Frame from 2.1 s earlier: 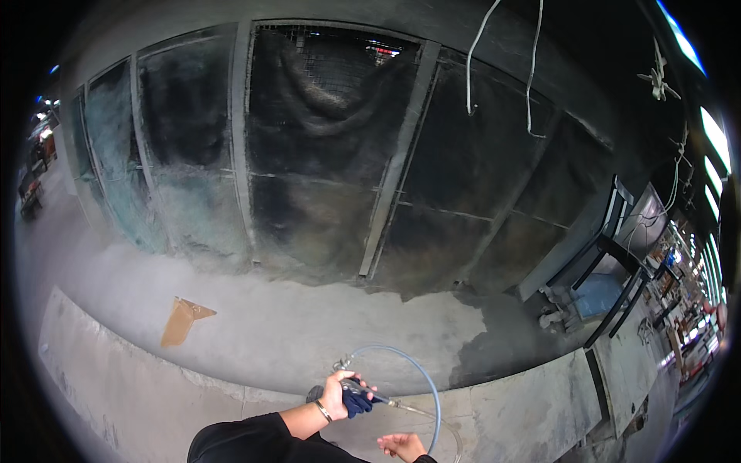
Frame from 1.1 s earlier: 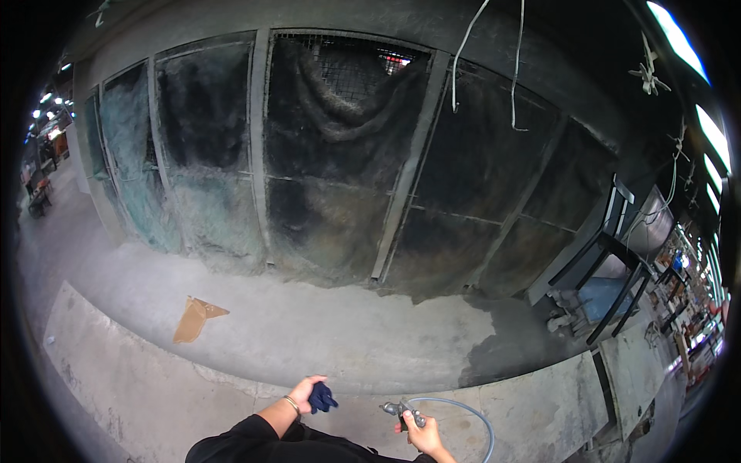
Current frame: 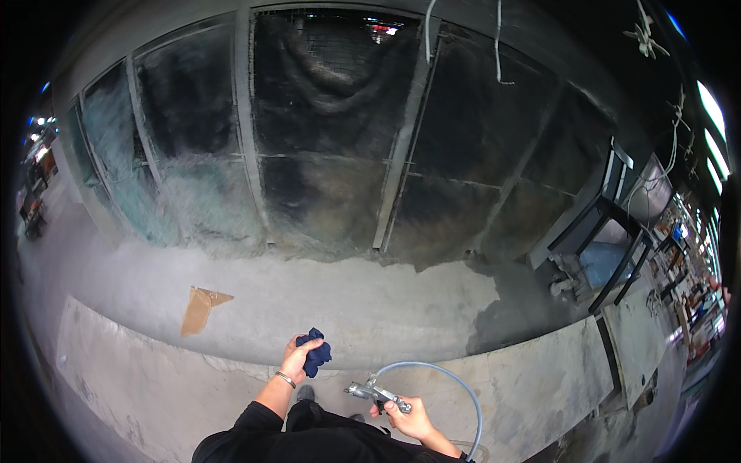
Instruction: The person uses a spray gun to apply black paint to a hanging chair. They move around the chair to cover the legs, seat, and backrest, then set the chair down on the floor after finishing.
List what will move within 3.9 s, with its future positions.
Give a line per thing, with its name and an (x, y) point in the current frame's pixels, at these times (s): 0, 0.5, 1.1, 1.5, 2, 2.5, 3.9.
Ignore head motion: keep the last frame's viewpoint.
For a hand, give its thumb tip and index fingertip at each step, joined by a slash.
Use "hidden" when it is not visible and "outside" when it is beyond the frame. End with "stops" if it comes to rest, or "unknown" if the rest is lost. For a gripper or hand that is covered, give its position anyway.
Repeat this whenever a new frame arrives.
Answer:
silver spray gun with hose: (374, 395) (377, 398) (381, 395) (388, 398) (375, 414) (370, 422) (383, 421)
dark blue cloth: (315, 352) (317, 347) (312, 345) (326, 202) (397, 133) (372, 105) (370, 205)
left hand: (319, 341)/(315, 339) (315, 349)/(313, 335) (308, 333)/(312, 329) (325, 178)/(324, 164) (399, 103)/(406, 71) (369, 79)/(360, 48) (370, 176)/(369, 155)
right hand: (383, 400)/(374, 398) (383, 402)/(375, 409) (392, 398)/(377, 407) (395, 402)/(383, 407) (367, 408)/(373, 424) (361, 422)/(376, 428) (369, 426)/(379, 425)

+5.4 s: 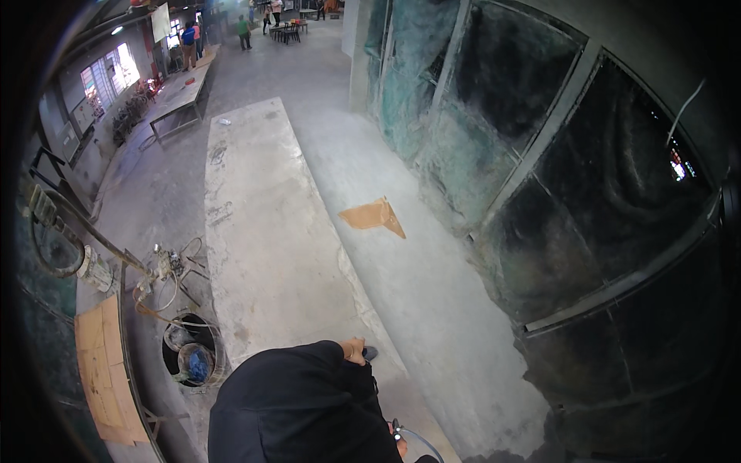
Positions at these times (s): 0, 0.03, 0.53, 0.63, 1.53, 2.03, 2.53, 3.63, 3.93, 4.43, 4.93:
silver spray gun with hose: (396, 429) (396, 430) (396, 425) (396, 424) (397, 420) (401, 413) (406, 408) (428, 425) (424, 433) outside outside
dark blue cloth: hidden hidden hidden hidden hidden hidden hidden hidden hidden (379, 350) (479, 462)
left hand: (365, 361)/(362, 347) (364, 361)/(360, 346) (359, 357)/(356, 347) (360, 356)/(356, 346) (356, 351)/(352, 345) (353, 345)/(350, 338) (365, 344)/(363, 331) (376, 349)/(371, 340) (368, 363)/(362, 352) (383, 361)/(383, 347) outside
right hand: (390, 420)/(391, 420) (390, 420)/(392, 420) (393, 420)/(394, 421) (397, 417)/(397, 419) (401, 412)/(395, 416) (408, 402)/(386, 411) (415, 400)/(391, 411) (431, 414)/(422, 415) (425, 433)/(426, 431) outside outside

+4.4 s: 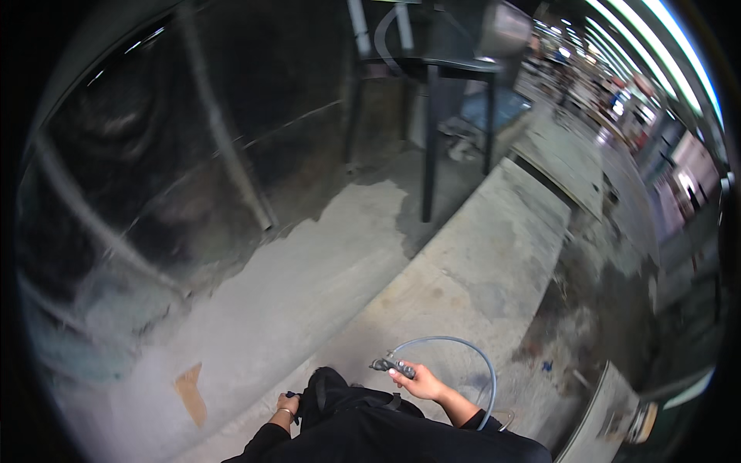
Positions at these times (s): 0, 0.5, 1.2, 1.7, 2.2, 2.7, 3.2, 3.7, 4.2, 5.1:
silver spray gun with hose: (391, 366) (421, 312) (562, 128) (528, 69) (542, 84) (560, 103) (562, 111) (531, 174) (527, 180) (428, 194)
dark blue cloth: (292, 399) (380, 285) (365, 234) (446, 30) (432, 60) (426, 59) (421, 58) (456, 215) (381, 289) (415, 301)
black wooden chair: (428, 67) (428, 67) (428, 67) (428, 67) (441, 73) (407, 88) (428, 80) (400, 80) (334, 92) (356, 87)
left hand: (300, 396)/(289, 395) (384, 270)/(384, 276) (357, 221)/(365, 222) (444, 43)/(441, 26) (448, 69)/(438, 68) (398, 66)/(387, 65) (426, 66)/(423, 66) (439, 196)/(438, 206) (371, 284)/(350, 276) (402, 279)/(398, 272)
right hand: (390, 373)/(390, 366) (421, 320)/(418, 309) (578, 132)/(561, 137) (549, 70)/(520, 69) (564, 88)/(537, 86) (578, 105)/(557, 114) (583, 115)/(558, 115) (533, 178)/(529, 182) (534, 189)/(522, 178) (429, 191)/(420, 198)

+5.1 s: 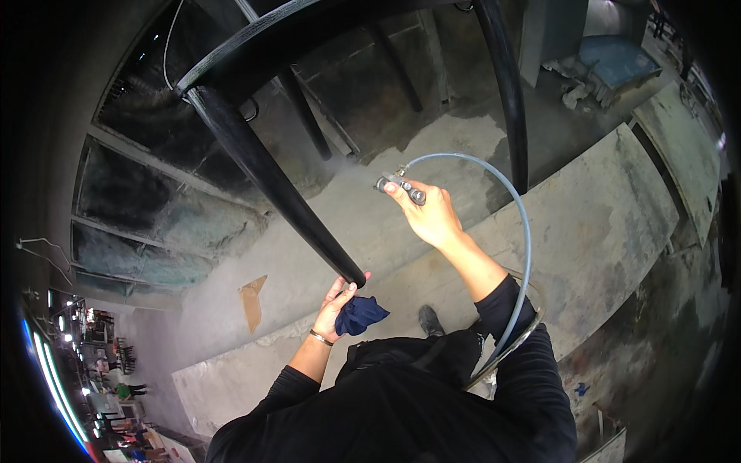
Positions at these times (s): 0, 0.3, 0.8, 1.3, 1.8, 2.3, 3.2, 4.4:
silver spray gun with hose: (399, 185) (438, 153) (456, 150) (555, 226) (647, 302) (678, 231) hidden (650, 198)
dark blue cloth: (360, 315) (357, 316) (358, 318) (364, 311) (363, 297) (363, 309) (368, 309) (387, 301)
black wooden chair: (307, 35) (299, 40) (300, 38) (298, 39) (294, 44) (285, 36) (270, 37) (244, 29)
left hand: (352, 286)/(358, 273) (349, 288)/(354, 274) (348, 290)/(352, 276) (350, 287)/(348, 274) (347, 279)/(339, 269) (347, 287)/(342, 276) (351, 289)/(341, 275) (370, 283)/(361, 268)
right hand: (384, 188)/(398, 185) (422, 165)/(441, 139) (437, 151)/(459, 143) (547, 261)/(563, 211) (657, 326)/(643, 288) (651, 312)/(679, 203) unknown

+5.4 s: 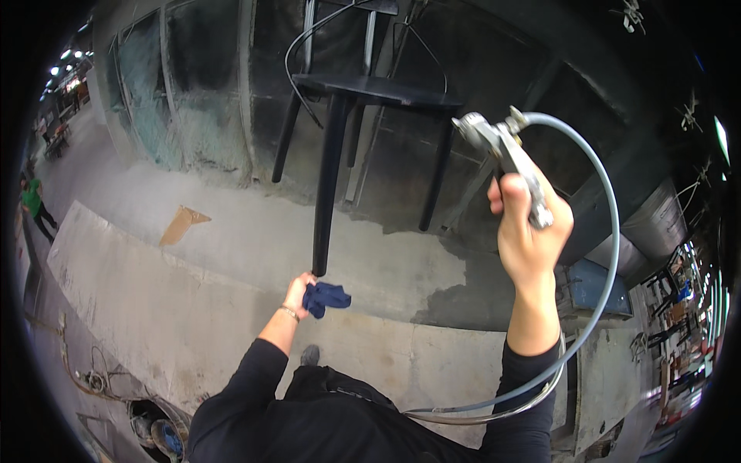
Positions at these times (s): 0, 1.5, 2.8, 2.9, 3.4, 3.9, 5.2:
silver spray gun with hose: (504, 156) (286, 188) (411, 265) (426, 279) (426, 272) (387, 197) (240, 269)
dark blue cloth: (325, 299) (338, 305) (299, 303) (291, 303) (245, 283) (223, 258) (218, 249)
black wooden chair: (376, 93) (345, 97) (312, 93) (312, 93) (312, 93) (283, 90) (262, 95)
left hand: (314, 281)/(316, 278) (338, 288)/(342, 285) (290, 285)/(293, 286) (281, 285)/(284, 286) (243, 263)/(247, 261) (205, 228)/(225, 239) (214, 214)/(230, 232)
right hand: (490, 175)/(505, 141) (270, 206)/(292, 179) (386, 286)/(424, 248) (408, 291)/(434, 269) (414, 276)/(434, 268) (377, 191)/(389, 197) (224, 282)/(254, 264)

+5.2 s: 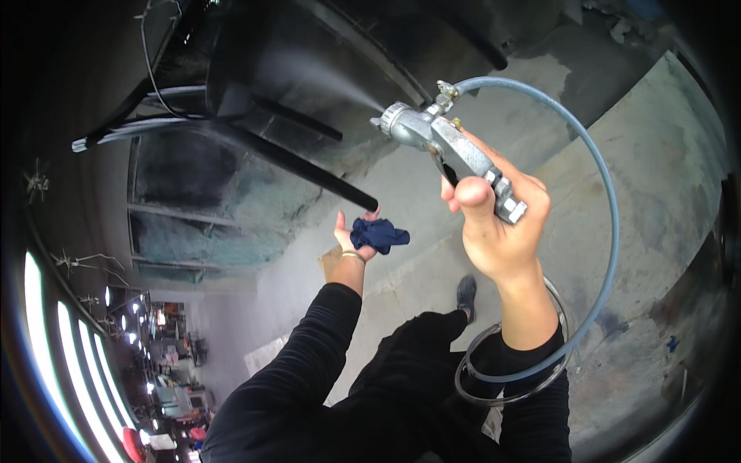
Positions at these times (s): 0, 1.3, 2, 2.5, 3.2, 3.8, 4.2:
silver spray gun with hose: (446, 145) (334, 269) (497, 80) (454, 82) (409, 220) (156, 348) (373, 236)
dark blue cloth: (377, 235) (446, 222) (435, 220) (430, 221) (382, 311) (383, 314) (384, 319)
black wooden chair: (237, 64) (212, 83) (206, 93) (163, 117) stops
left hand: (337, 211)/(370, 209) (427, 207)/(420, 186) (420, 205)/(414, 177) (417, 195)/(419, 189) (367, 280)/(367, 287) (357, 279)/(367, 292) (366, 290)/(369, 298)
right hand: (452, 191)/(451, 127) (309, 364)/(376, 227) (481, 90)/(505, 70) (456, 429)/(531, 67) (389, 429)/(470, 170) outside/(170, 315) (366, 250)/(383, 222)

